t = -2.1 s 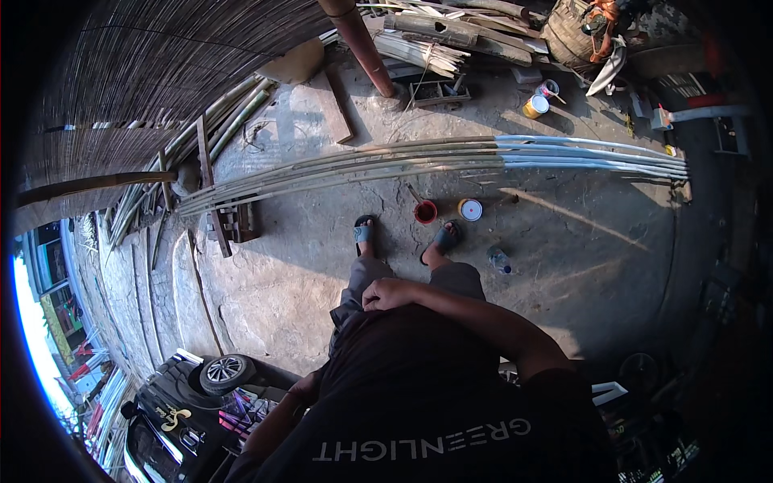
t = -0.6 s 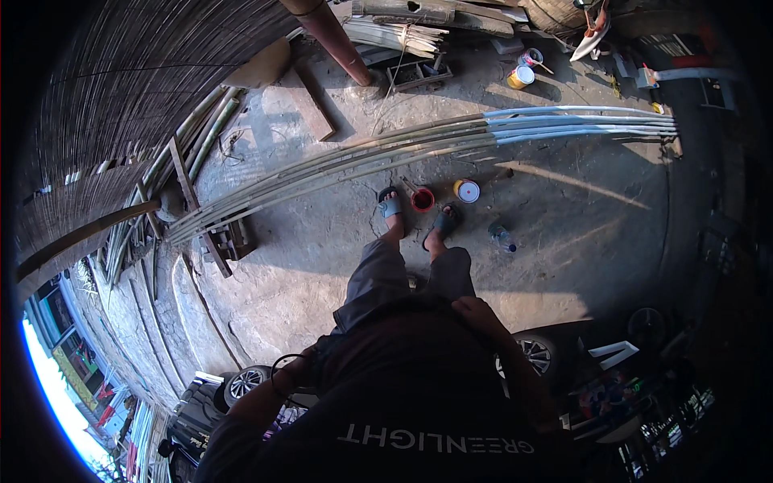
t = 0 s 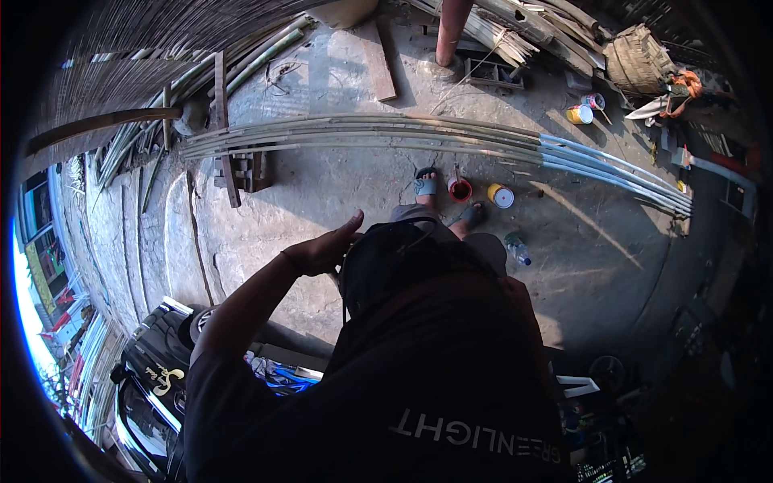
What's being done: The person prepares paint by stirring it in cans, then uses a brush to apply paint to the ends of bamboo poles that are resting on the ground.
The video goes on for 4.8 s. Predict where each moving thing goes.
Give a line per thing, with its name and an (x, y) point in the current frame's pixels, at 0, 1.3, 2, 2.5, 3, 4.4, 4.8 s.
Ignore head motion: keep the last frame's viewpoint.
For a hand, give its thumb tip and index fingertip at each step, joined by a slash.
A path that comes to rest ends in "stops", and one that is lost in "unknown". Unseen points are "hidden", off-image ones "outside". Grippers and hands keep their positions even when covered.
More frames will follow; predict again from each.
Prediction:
left hand: (356, 221)/(373, 246) (385, 293)/(375, 288) (403, 240)/(398, 235) (407, 254)/(404, 249) (473, 258)/(470, 255) (680, 307)/(679, 305) (689, 321)/(688, 320)
right hand: (498, 279)/(495, 281) (457, 302)/(457, 302) (460, 242)/(458, 241) (392, 326)/(390, 327) (494, 348)/(491, 346) (653, 352)/(652, 351) (632, 348)/(629, 348)

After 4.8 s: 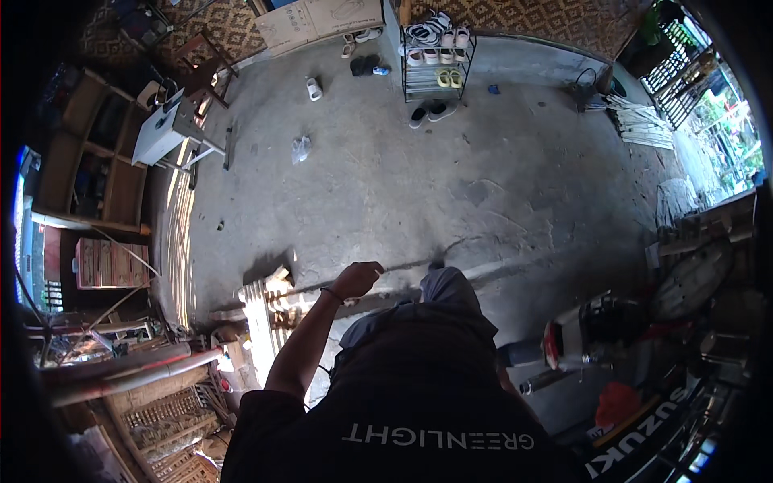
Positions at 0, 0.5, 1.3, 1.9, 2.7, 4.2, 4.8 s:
left hand: (375, 280)/(376, 276) (352, 208)/(356, 208) (372, 115)/(377, 116) (372, 117)/(376, 118) (371, 109)/(373, 111) (400, 88)/(402, 92) (369, 134)/(370, 139)
right hand: (490, 364)/(490, 368) (500, 149)/(500, 154) (500, 126)/(498, 127) (526, 121)/(527, 124) (505, 108)/(504, 111) (503, 80)/(503, 82) (416, 56)/(418, 58)

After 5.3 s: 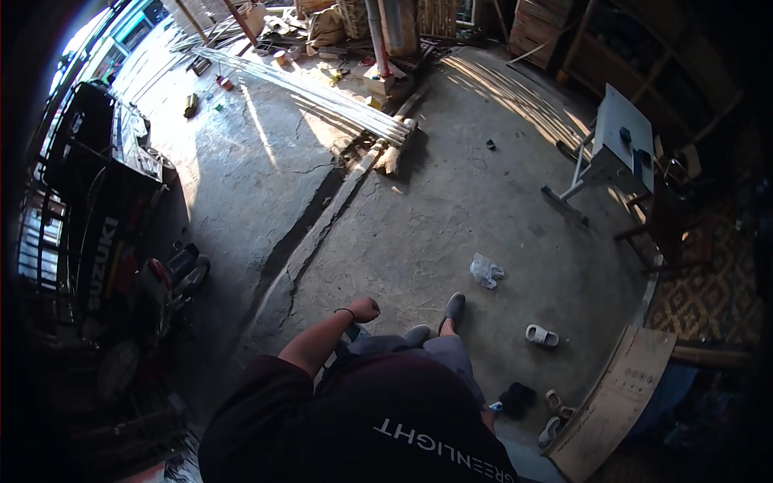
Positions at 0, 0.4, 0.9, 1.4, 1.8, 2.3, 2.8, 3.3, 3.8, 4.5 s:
left hand: (376, 314)/(377, 314) (364, 301)/(366, 301) (332, 301)/(335, 305) (269, 190)/(271, 193) (233, 183)/(236, 186) (205, 157)/(208, 160) (191, 133)/(194, 136) (173, 128)/(175, 130) (161, 111)/(163, 114) (172, 71)/(175, 71)
right hand: (475, 405)/(474, 408) (520, 302)/(518, 304) (431, 221)/(431, 223) (382, 167)/(387, 169) (296, 87)/(299, 90) (266, 102)/(271, 103) (246, 102)/(252, 105) (205, 74)/(206, 76) (177, 87)/(179, 87) (179, 71)/(180, 74)

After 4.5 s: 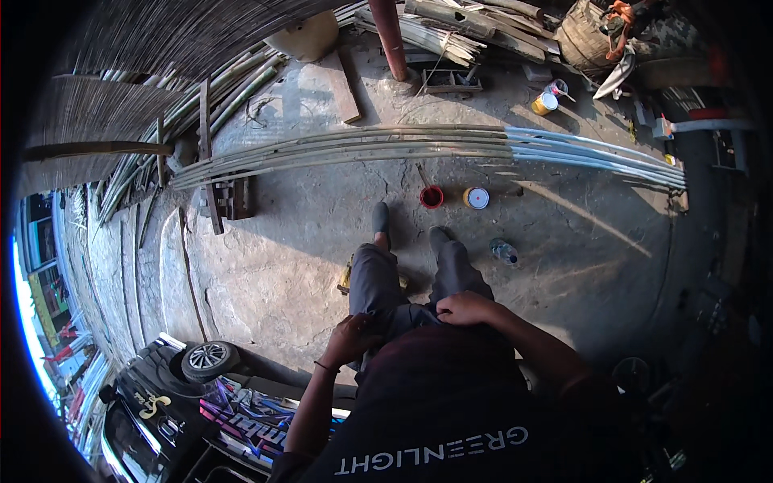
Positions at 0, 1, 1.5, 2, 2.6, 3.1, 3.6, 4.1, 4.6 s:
red paint can: (431, 197) (431, 197) (431, 197) (429, 199) (462, 263) (473, 281) stops
paintbrush with red bristles: hidden hidden (424, 203) (444, 230) (467, 262) (482, 284) hidden hidden hidden
wooden stirring stick: (423, 176) (423, 176) (423, 176) (423, 178) (484, 257) (493, 273) (501, 288) stops
left hand: (379, 336)/(372, 323) (366, 227)/(362, 223) (388, 219)/(389, 215) (382, 221)/(383, 215) (388, 220)/(393, 213) (392, 218)/(398, 212) (447, 207)/(452, 194) (460, 209)/(467, 182) (459, 209)/(465, 186)
right hand: (442, 317)/(443, 314) (356, 281)/(356, 282) (376, 273)/(377, 274) (424, 208)/(434, 185) (456, 265)/(482, 265) (467, 280)/(491, 290) (473, 205)/(492, 193) (458, 204)/(471, 185) (462, 208)/(475, 189)

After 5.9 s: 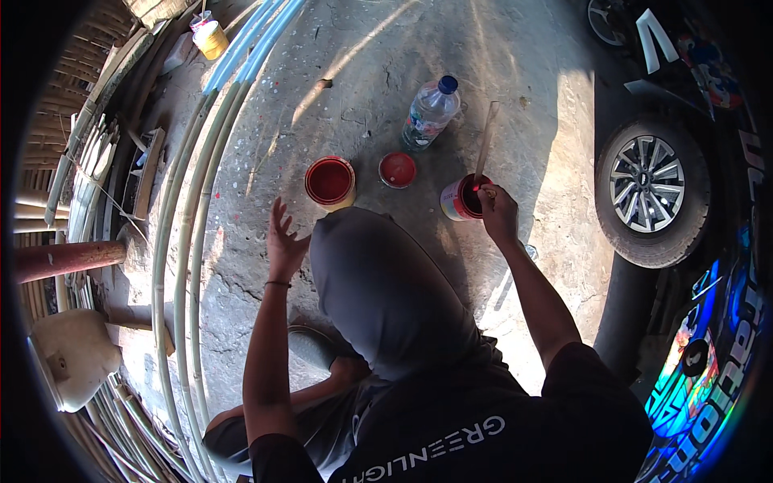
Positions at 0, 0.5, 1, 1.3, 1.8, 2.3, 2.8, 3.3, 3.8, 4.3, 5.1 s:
paintbrush with red bristles: (478, 191) (472, 192) (491, 189) (497, 193) (489, 176) (349, 173) (341, 178) (334, 171) (337, 168) (366, 166) (288, 118)
bamboo pole with blue end: (205, 193) (205, 193) (205, 193) (205, 193) (205, 193) (205, 193) (205, 193) (205, 193) (205, 193) (205, 193) (218, 254)
left hand: (319, 231)/(274, 197) (261, 284)/(222, 241) unknown
right hand: (481, 191)/(486, 187) (470, 190)/(471, 187) (503, 186)/(503, 186) (528, 201)/(523, 201) (531, 185)/(520, 183) (372, 173)/(373, 165) (351, 177)/(351, 170) (332, 163)/(335, 157) (341, 158)/(343, 154) (391, 137)/(390, 142) (314, 98)/(308, 101)

